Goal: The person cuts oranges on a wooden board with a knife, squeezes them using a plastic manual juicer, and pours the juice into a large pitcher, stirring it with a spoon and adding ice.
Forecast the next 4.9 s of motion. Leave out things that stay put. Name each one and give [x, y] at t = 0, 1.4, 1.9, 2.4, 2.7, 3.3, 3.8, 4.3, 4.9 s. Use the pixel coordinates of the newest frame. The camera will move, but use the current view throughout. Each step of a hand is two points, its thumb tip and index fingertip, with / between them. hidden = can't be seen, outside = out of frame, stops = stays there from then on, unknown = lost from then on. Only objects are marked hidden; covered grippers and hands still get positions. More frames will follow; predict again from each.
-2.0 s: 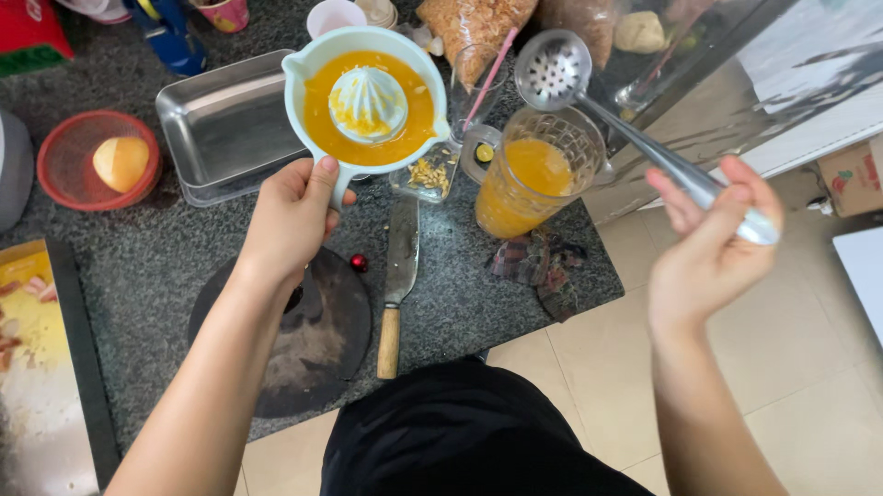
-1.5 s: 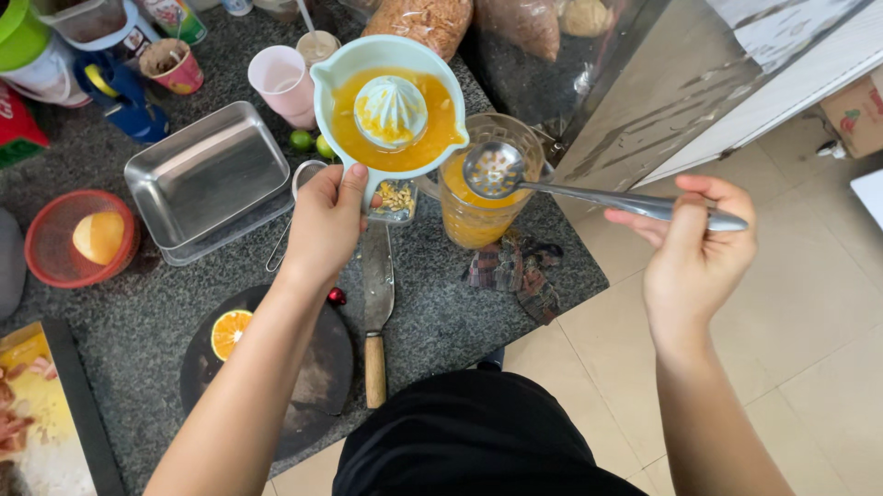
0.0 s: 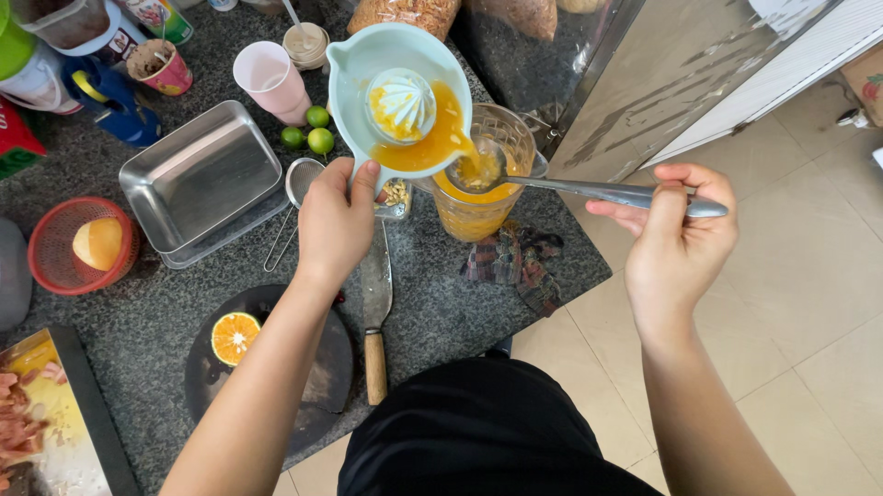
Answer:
light blue plastic citrus juicer: [400, 103] [411, 103] [419, 101] [438, 109] [457, 115] [397, 105] [332, 143] [351, 224] [378, 252]
long metal slotted spoon: [582, 189] [583, 190] [582, 190] [575, 191] [577, 191] [576, 192] [576, 191] [555, 185] [544, 159]
left hand: [372, 164]/[373, 184] [380, 167]/[371, 185] [388, 169]/[373, 182] [403, 177]/[383, 180] [415, 183]/[394, 182] [371, 171]/[386, 191] [320, 210]/[342, 229] [344, 275]/[363, 289] [369, 302]/[386, 314]
right hand: [673, 184]/[663, 171] [675, 184]/[669, 170] [674, 187]/[666, 172] [664, 187]/[658, 174] [665, 190]/[660, 173] [665, 187]/[657, 175] [664, 186]/[654, 175] [646, 176]/[633, 166] [622, 134]/[612, 124]

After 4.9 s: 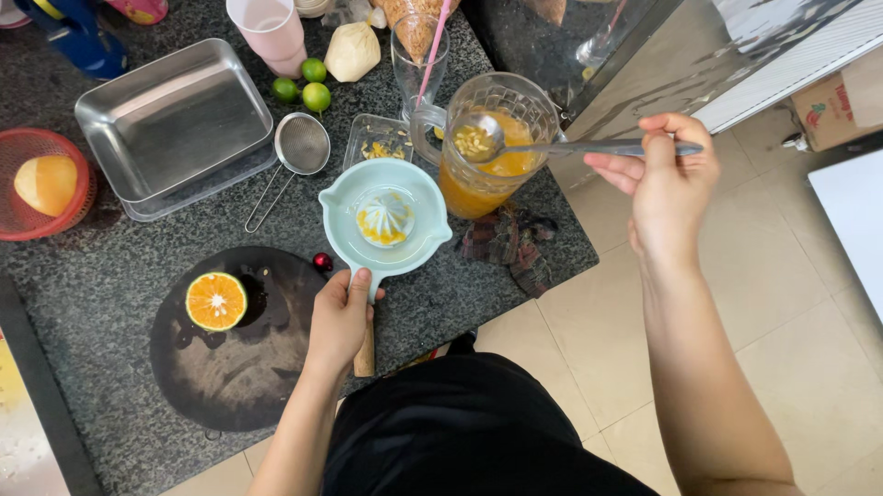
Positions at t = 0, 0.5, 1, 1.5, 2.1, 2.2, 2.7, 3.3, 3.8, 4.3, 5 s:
light blue plastic citrus juicer: [385, 219] [387, 218] [395, 217] [398, 218] [397, 219] [395, 220] [426, 254] [432, 257] stops
long metal slotted spoon: [573, 147] [579, 153] [580, 158] [597, 157] [598, 166] [597, 166] [625, 147] [585, 170] [584, 167] [545, 159] [388, 189]
left hand: [365, 271]/[381, 286] [367, 269]/[380, 283] [373, 267]/[385, 284] [374, 268]/[387, 282] [374, 268]/[386, 284] [373, 270]/[385, 286] [398, 290]/[403, 300] [408, 296]/[384, 281] [354, 284]/[337, 257] [303, 290]/[291, 263] [234, 318]/[181, 283]
right hand: [655, 134]/[648, 123] [666, 142]/[658, 131] [661, 146]/[653, 134] [696, 153]/[688, 143] [700, 171]/[693, 155] [703, 169]/[697, 153] [728, 165]/[726, 148] [680, 185]/[677, 171] [669, 191]/[669, 178] [622, 197]/[626, 178] [389, 239]/[363, 226]

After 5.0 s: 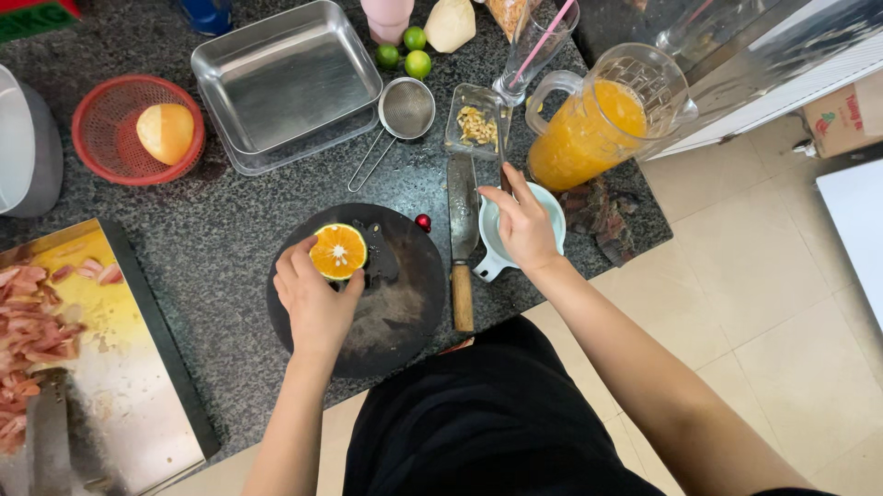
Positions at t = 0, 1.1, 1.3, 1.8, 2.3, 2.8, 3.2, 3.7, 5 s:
light blue plastic citrus juicer: [519, 229] [519, 229] [519, 229] [519, 229] [524, 233] [533, 234] [539, 237] [537, 242] [532, 241]
long metal slotted spoon: [501, 154] [459, 165] stops
green-skinned orange half: [337, 252] [410, 248] [492, 258] [585, 263] [545, 229] [542, 232] [544, 236] [537, 234] [531, 234]
left hand: [358, 276]/[310, 238] [430, 277]/[385, 206] [519, 284]/[470, 214] [616, 299]/[565, 219] [523, 278]/[509, 276] [528, 278]/[514, 276] [534, 281]/[518, 279] [534, 289]/[517, 287] [528, 286]/[513, 281]
right hand: [504, 204]/[485, 189] [557, 276]/[555, 257] [568, 283]/[570, 264] [611, 231]/[564, 243] [534, 249]/[534, 216] [534, 252]/[528, 238] [541, 256]/[533, 248] [526, 236]/[526, 232] [515, 244]/[521, 240]

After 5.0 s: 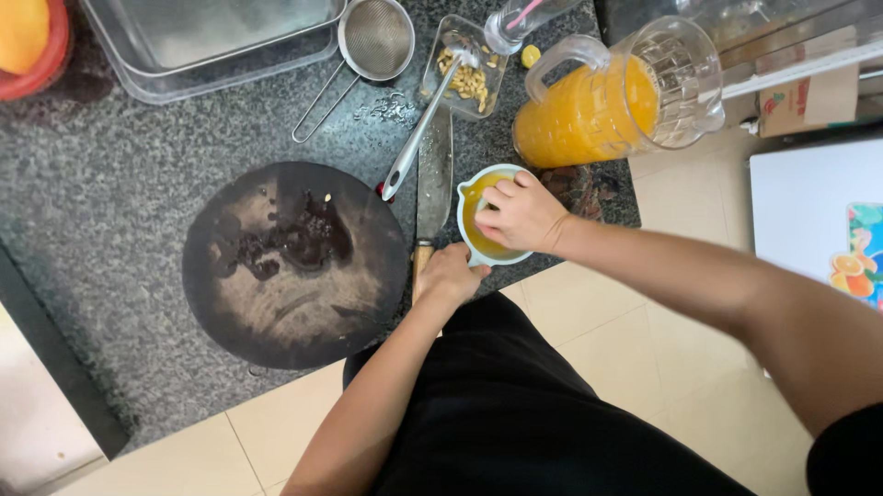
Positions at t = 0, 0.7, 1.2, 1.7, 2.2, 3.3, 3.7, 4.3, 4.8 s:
green-skinned orange half: [501, 212] [511, 212] [511, 216] [504, 190] [514, 205] [514, 181] [526, 208] [517, 207] [535, 210]
right hand: [482, 224]/[491, 220] [502, 195]/[519, 173] [505, 241]/[499, 198] [492, 179]/[511, 177] [503, 196]/[511, 166] [501, 169]/[519, 171] [521, 207]/[513, 187] [501, 227]/[509, 195] [495, 170]/[507, 155]

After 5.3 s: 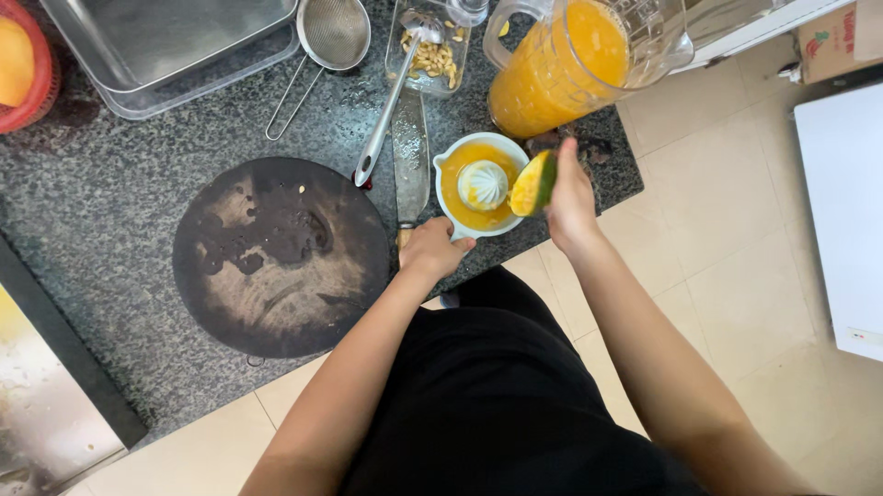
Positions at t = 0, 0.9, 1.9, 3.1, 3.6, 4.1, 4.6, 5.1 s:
light blue plastic citrus juicer: [481, 186] [481, 184] [513, 185] [518, 188] [488, 203] [356, 223] [445, 147] outside
long metal slotted spoon: [393, 99] [393, 99] [393, 99] [393, 99] [393, 99] [436, 49] [712, 27] [773, 113]
green-skinned orange half: [533, 183] [545, 207] hidden hidden hidden hidden hidden hidden
left hand: [474, 241]/[451, 231] [471, 239]/[448, 228] [457, 265]/[452, 233] [491, 238]/[491, 235] [459, 267]/[460, 268] [340, 309]/[351, 303] [404, 232]/[410, 233] [562, 106]/[548, 115]
right hand: [573, 143]/[542, 149] [572, 181]/[547, 185] [469, 316]/[465, 320] [575, 130]/[583, 131] [531, 196]/[530, 158] [434, 127]/[424, 109] [816, 130]/[819, 85] outside

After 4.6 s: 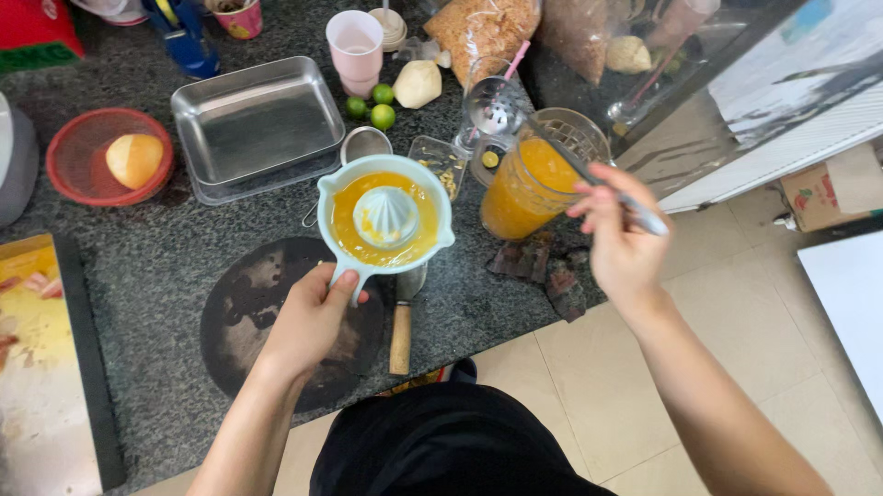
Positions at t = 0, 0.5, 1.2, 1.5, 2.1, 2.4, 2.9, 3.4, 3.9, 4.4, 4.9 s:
light blue plastic citrus juicer: [385, 216] [486, 131] [520, 98] [530, 98] [548, 96] [558, 101] [597, 112] [575, 107] [482, 99] [446, 126] [394, 159]
long metal slotted spoon: [566, 154] [645, 210] [631, 217] [631, 217] [627, 217] [625, 216] stops
left hand: [353, 272]/[363, 282] [451, 186]/[452, 197] [490, 151]/[479, 158] [498, 151]/[485, 156] [513, 153]/[494, 157] [517, 160]/[502, 155] [534, 168]/[528, 161] [525, 165]/[515, 156] [462, 163]/[468, 177] [434, 186]/[441, 196] [388, 215]/[397, 226]
right hand: [599, 186]/[595, 163] [708, 217]/[699, 219] [696, 219]/[691, 224] [695, 219]/[689, 222] [693, 219]/[686, 221] [692, 220]/[683, 225] [687, 222]/[678, 224] [685, 222]/[671, 224] [690, 219]/[672, 223] stops

